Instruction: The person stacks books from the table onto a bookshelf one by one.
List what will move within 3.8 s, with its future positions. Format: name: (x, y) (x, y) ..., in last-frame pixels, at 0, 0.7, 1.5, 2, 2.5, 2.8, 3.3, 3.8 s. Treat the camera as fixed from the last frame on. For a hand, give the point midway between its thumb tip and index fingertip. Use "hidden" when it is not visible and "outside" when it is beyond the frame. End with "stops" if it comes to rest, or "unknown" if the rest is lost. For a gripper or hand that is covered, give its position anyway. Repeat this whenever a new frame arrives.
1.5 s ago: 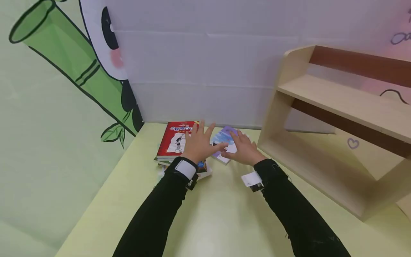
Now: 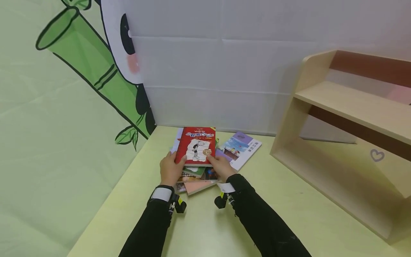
red Wimpy Kid book: (196, 146) (208, 156) (223, 173) (240, 180) (266, 194) (277, 171) (316, 149) (352, 130)
left hand: (174, 154) (188, 167) (201, 180) (207, 164) (228, 175) (237, 161) (267, 140) (294, 117)
right hand: (202, 158) (214, 163) (230, 178) (253, 180) (281, 184) (303, 176) (334, 170) (383, 147)

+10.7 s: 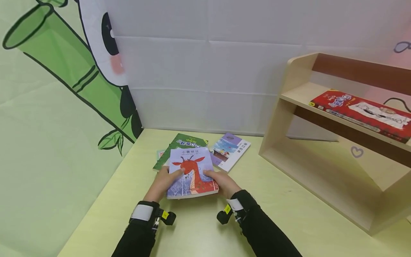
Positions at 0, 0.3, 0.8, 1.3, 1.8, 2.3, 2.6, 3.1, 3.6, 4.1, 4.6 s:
lavender book with an orange deer on the cover: (192, 172) (199, 172) (212, 169) (231, 191) (236, 197) (236, 168) (251, 159) (286, 142) (329, 125) (358, 103) (365, 105)
left hand: (173, 169) (179, 170) (187, 161) (196, 163) (208, 187) (206, 167) (219, 158) (247, 139) (258, 130) (275, 118) (296, 112)
right hand: (196, 172) (201, 171) (217, 172) (239, 189) (245, 193) (259, 170) (270, 169) (306, 155) (348, 144) (380, 121) (400, 104)

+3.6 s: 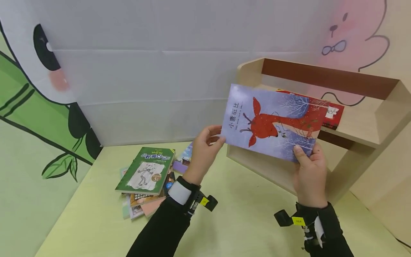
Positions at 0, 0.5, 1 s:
lavender book with an orange deer on the cover: (275, 123) (295, 101) (301, 102)
left hand: (217, 133) (232, 121) (250, 113)
right hand: (293, 137) (314, 115) (327, 99)

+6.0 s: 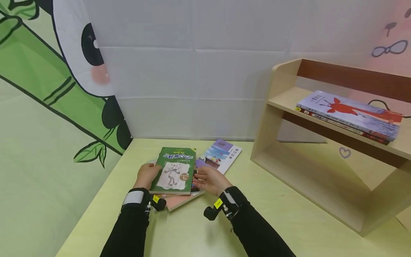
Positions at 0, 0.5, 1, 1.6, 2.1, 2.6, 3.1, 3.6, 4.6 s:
green Wimpy Kid book: (175, 171) (171, 174) (184, 173) (206, 188) (235, 207) (241, 201) (240, 185) (254, 181) (301, 173)
left hand: (150, 166) (151, 172) (165, 164) (188, 176) (209, 204) (213, 198) (209, 185) (223, 180) (258, 168)
right hand: (192, 169) (189, 173) (189, 170) (212, 180) (240, 200) (257, 189) (262, 191) (274, 185) (318, 184)

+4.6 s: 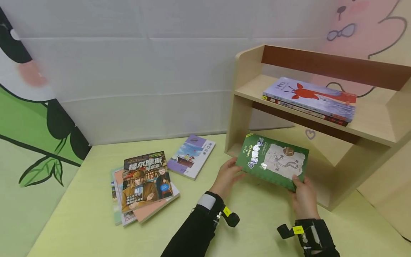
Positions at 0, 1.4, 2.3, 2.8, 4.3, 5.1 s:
green Wimpy Kid book: (273, 161) (278, 166) (279, 163) (278, 163) (281, 169) (281, 169)
left hand: (232, 162) (244, 165) (248, 166) (248, 168) (121, 172) (121, 181)
right hand: (288, 171) (284, 183) (287, 185) (286, 192) (177, 175) (161, 175)

